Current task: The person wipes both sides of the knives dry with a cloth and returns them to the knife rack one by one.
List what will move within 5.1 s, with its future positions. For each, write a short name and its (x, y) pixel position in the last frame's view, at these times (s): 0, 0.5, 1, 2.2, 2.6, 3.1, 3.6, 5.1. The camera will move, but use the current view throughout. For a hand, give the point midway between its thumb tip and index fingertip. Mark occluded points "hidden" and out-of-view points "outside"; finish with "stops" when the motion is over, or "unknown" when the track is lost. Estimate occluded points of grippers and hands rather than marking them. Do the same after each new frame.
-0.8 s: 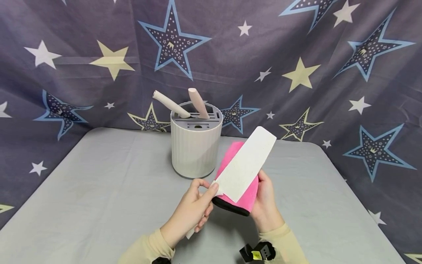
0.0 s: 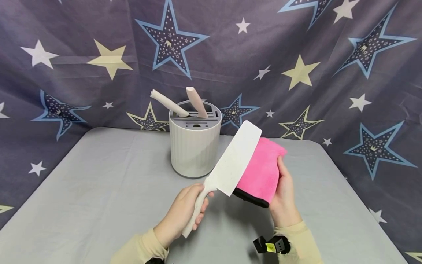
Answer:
white cleaver knife: (228, 169) (223, 170) (219, 162) (221, 155) stops
pink cloth with black trim: (259, 173) (253, 168) (235, 173) (230, 203) (229, 211) (230, 201) (236, 185) (230, 204)
left hand: (203, 189) (210, 186) (212, 181) (211, 174) (211, 174) (211, 175) (215, 180) (213, 177)
right hand: (268, 153) (252, 150) (229, 157) (223, 182) (220, 189) (223, 180) (229, 167) (225, 181)

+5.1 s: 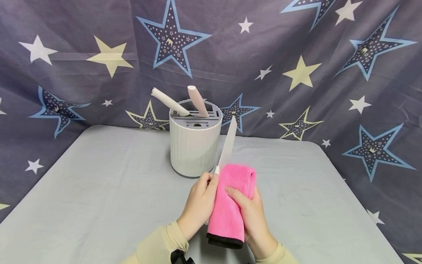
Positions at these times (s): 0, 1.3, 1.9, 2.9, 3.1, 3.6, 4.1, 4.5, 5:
white cleaver knife: (224, 156) (222, 155) (226, 156) (232, 155) (232, 156) (234, 158) (229, 159) (234, 159) (234, 148)
pink cloth with black trim: (231, 205) (238, 204) (252, 197) (255, 196) (254, 195) (251, 194) (248, 191) (244, 188) (243, 188)
left hand: (213, 177) (217, 177) (216, 179) (216, 178) (217, 179) (220, 181) stops
right hand: (225, 181) (233, 183) (248, 175) (252, 174) unknown

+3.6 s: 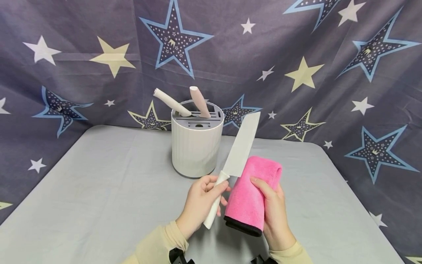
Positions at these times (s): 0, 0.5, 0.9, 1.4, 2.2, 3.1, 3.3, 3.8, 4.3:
white cleaver knife: (235, 158) (231, 159) (235, 159) (236, 149) (230, 155) (226, 154) (225, 154) (228, 157) (233, 162)
pink cloth with black trim: (253, 195) (249, 192) (246, 189) (244, 189) (240, 202) (232, 222) (233, 219) (238, 207) (244, 199)
right hand: (249, 173) (246, 172) (242, 170) (237, 170) (234, 181) (224, 198) (225, 194) (231, 184) (237, 178)

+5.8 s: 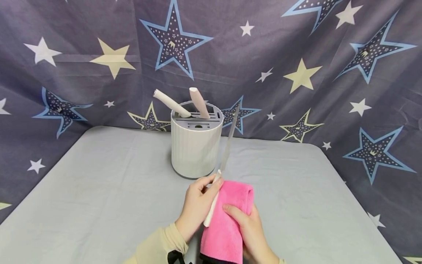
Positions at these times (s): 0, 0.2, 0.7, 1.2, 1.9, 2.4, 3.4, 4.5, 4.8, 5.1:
white cleaver knife: (226, 155) (225, 155) (227, 156) (228, 160) (231, 155) (213, 136) (163, 105) (170, 88) (177, 103) (187, 114)
pink cloth with black trim: (227, 222) (227, 219) (233, 205) (238, 195) (256, 187) (258, 203) (265, 210) stops
left hand: (216, 176) (216, 176) (217, 178) (218, 180) (205, 169) (180, 143) (134, 98) (153, 68) (172, 84) (184, 93)
right hand: (221, 198) (221, 194) (226, 183) (232, 175) (251, 171) (252, 185) (261, 191) stops

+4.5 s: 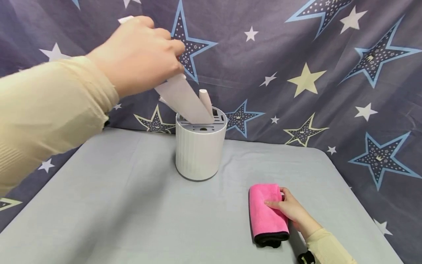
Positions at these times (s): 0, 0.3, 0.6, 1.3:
white cleaver knife: (175, 92) (182, 105) (192, 117) (195, 128)
left hand: (159, 72) (177, 87) (188, 96) (190, 113)

